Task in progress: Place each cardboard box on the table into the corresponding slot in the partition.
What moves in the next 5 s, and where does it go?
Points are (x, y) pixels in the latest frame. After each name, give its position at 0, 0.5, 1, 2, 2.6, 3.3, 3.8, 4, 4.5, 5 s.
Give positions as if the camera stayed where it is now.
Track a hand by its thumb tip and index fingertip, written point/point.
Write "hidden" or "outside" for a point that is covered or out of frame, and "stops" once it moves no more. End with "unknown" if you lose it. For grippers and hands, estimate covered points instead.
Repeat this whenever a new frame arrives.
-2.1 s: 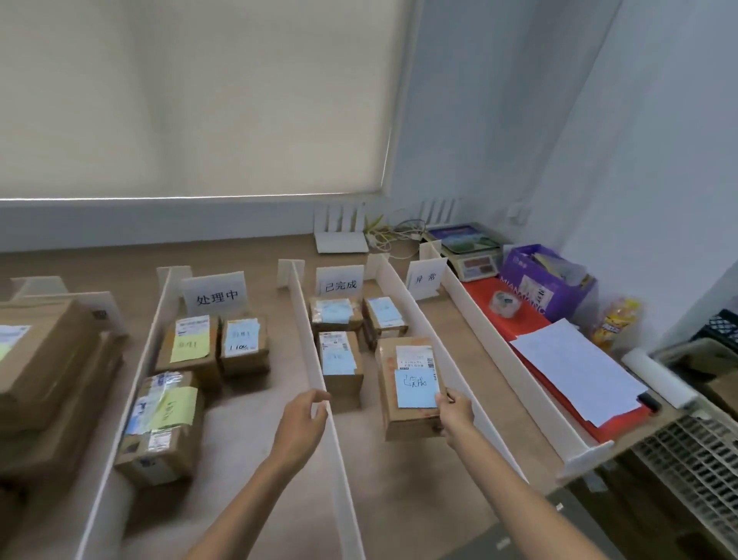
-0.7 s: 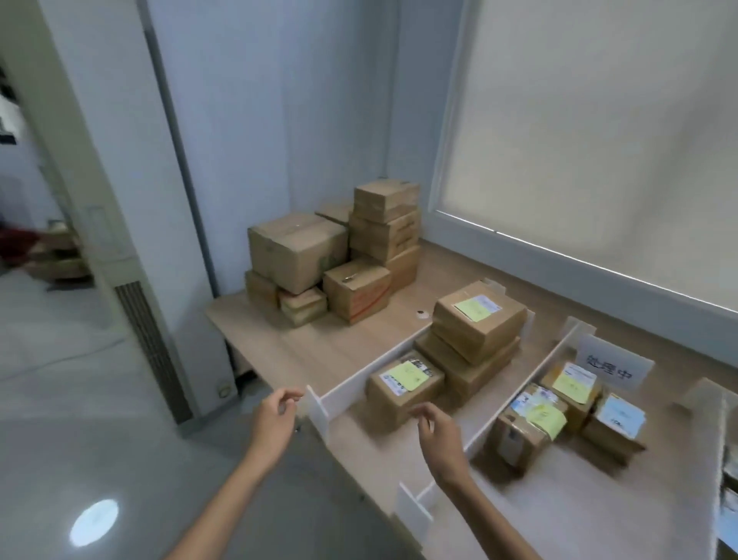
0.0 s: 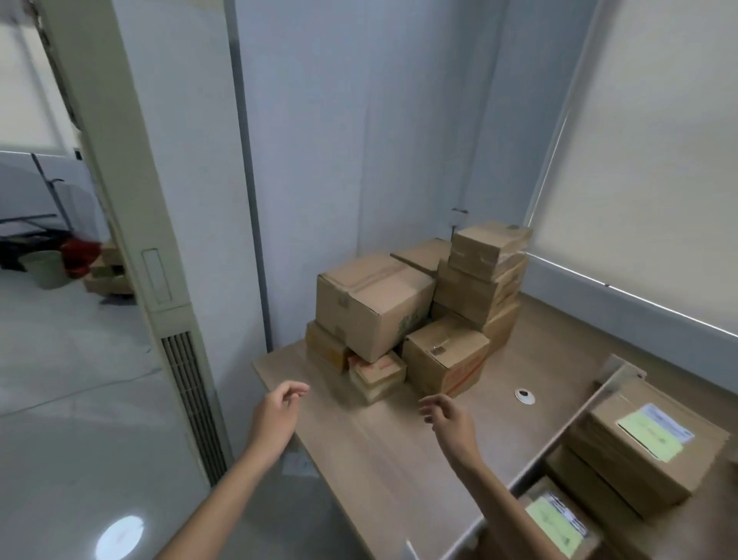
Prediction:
large cardboard box with pink note: (374, 303) (374, 303) (367, 299) (311, 290) (281, 285) (277, 313) (350, 452) outside hidden hidden
left hand: (295, 393)/(309, 389) (304, 279)/(304, 272) (331, 278)/(331, 274) (252, 268)/(267, 279) (218, 250)/(229, 243) (241, 295)/(258, 294) (320, 368)/(324, 382) (391, 484)/(400, 500) unknown
right hand: (432, 407)/(417, 405) (394, 304)/(394, 307) (381, 295)/(391, 304) (316, 316)/(343, 318) (282, 321)/(295, 322) (248, 334)/(286, 352) outside outside unknown

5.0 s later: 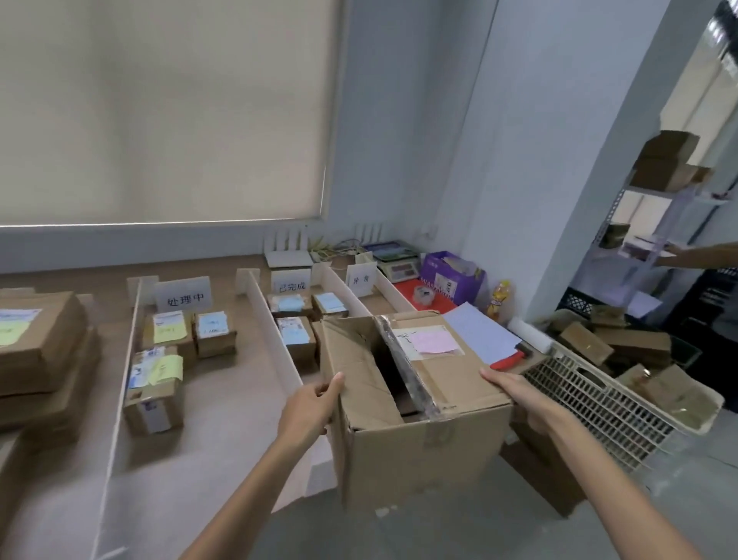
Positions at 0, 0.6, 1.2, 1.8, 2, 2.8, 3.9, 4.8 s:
large cardboard box with pink note: (413, 404) (390, 388) (363, 385) (369, 376) stops
left hand: (341, 373)/(339, 390) (342, 349)/(341, 369) (347, 379)/(334, 369) (247, 409)/(244, 396) outside/(45, 541) unknown
right hand: (478, 366)/(473, 379) (435, 333)/(436, 347) (418, 359)/(408, 356) (325, 371)/(313, 363) (210, 453)/(193, 455) outside outside unknown

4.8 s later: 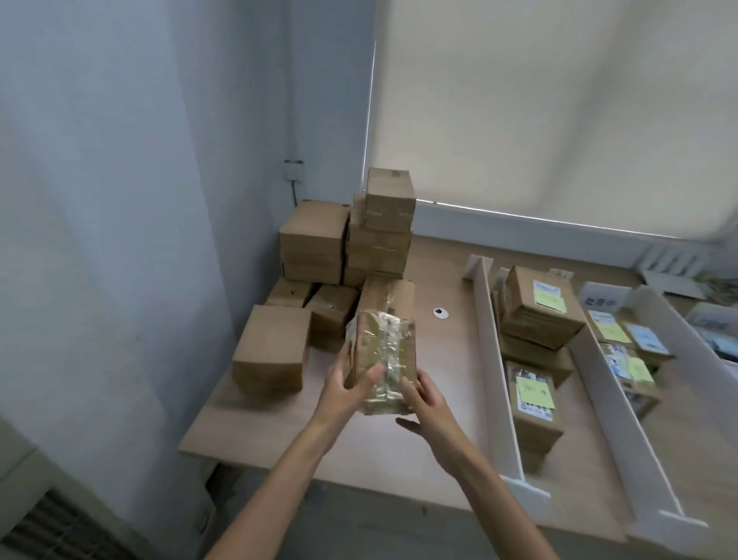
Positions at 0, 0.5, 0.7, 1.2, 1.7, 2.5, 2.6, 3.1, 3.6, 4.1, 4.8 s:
small cardboard box with red stripe and yellow note: (384, 361) (422, 411) (458, 452) outside outside (732, 441) (702, 438) (578, 402) (574, 419) (577, 410) (577, 410)
cardboard box with red print, hole and yellow note: (387, 298) (387, 298) (387, 298) (387, 298) (387, 298) (387, 298) (387, 298) (387, 298) (387, 298) (387, 298) (386, 314)
left hand: (382, 362)/(366, 337) (409, 457)/(381, 391) (451, 490)/(421, 426) outside outside outside (735, 449)/(723, 433) (550, 401)/(555, 397) (451, 388)/(459, 385) (368, 365)/(380, 360) (338, 320)/(344, 317)
right hand: (399, 377)/(397, 366) (466, 465)/(452, 433) (509, 498)/(491, 474) outside outside outside outside (618, 409)/(610, 410) (593, 387)/(592, 376) (434, 322)/(434, 331) (403, 320)/(406, 324)

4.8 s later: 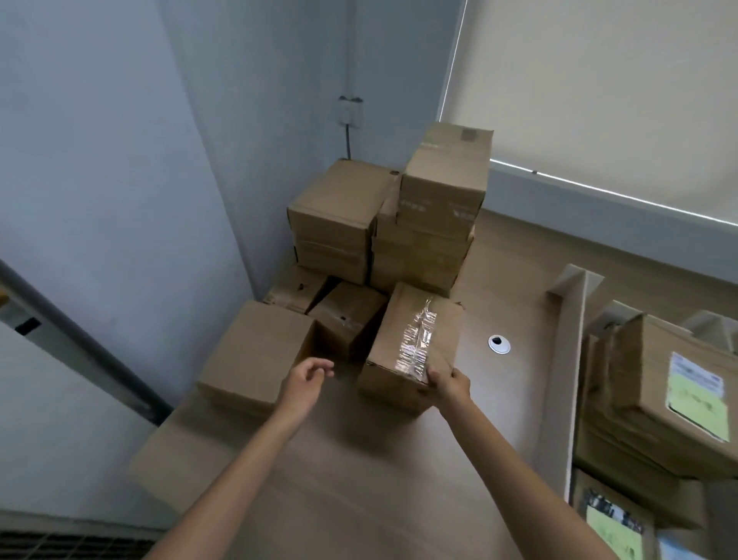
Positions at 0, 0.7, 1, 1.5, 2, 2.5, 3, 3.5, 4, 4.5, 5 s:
cardboard box with red print, hole and yellow note: (412, 346) (348, 394) (393, 471) outside outside hidden hidden hidden hidden outside outside
left hand: (322, 368)/(333, 364) (308, 421)/(317, 382) (296, 440)/(325, 414) outside/(342, 528) outside outside unknown
right hand: (429, 369)/(435, 372) (441, 458)/(451, 429) (430, 533)/(439, 502) outside outside unknown

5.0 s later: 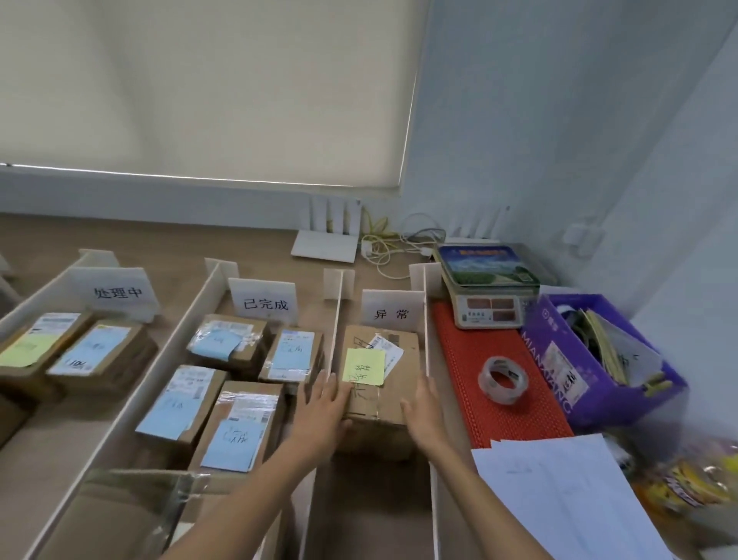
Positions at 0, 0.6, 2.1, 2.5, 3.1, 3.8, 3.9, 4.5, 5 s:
left hand: (349, 410)/(348, 371) outside unknown
right hand: (403, 400)/(415, 368) outside outside outside outside outside unknown

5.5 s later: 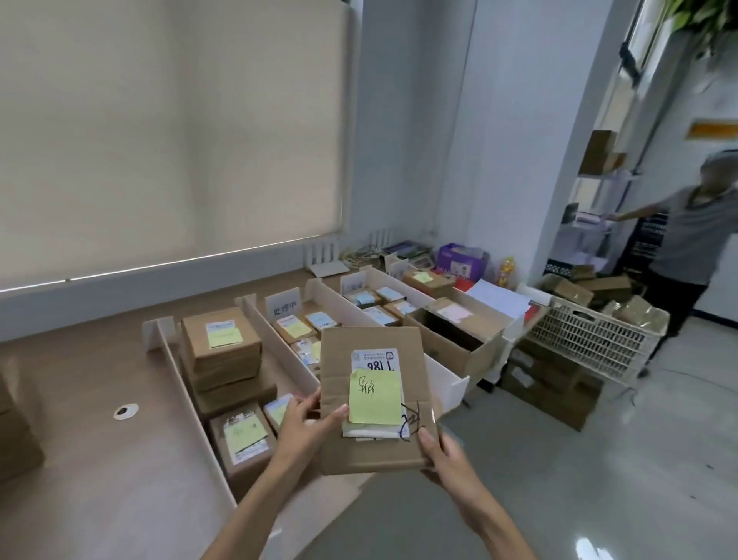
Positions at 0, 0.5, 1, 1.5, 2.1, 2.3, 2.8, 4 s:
flat cardboard box with yellow note and black writing: (376, 398) (478, 339) (524, 294) (530, 284) (497, 282) (479, 285) (476, 295) hidden
left hand: (353, 403)/(332, 388) (453, 338)/(441, 333) (510, 288)/(502, 294) (514, 272)/(516, 275) (486, 264)/(486, 276) (474, 280)/(469, 285) (477, 293)/(473, 294) (560, 470)/(546, 467)
right hand: (419, 430)/(408, 427) (515, 356)/(504, 355) (552, 308)/(544, 306) (546, 276)/(539, 285) (500, 273)/(503, 282) (489, 276)/(489, 283) (487, 295)/(480, 297) (479, 380)/(485, 389)

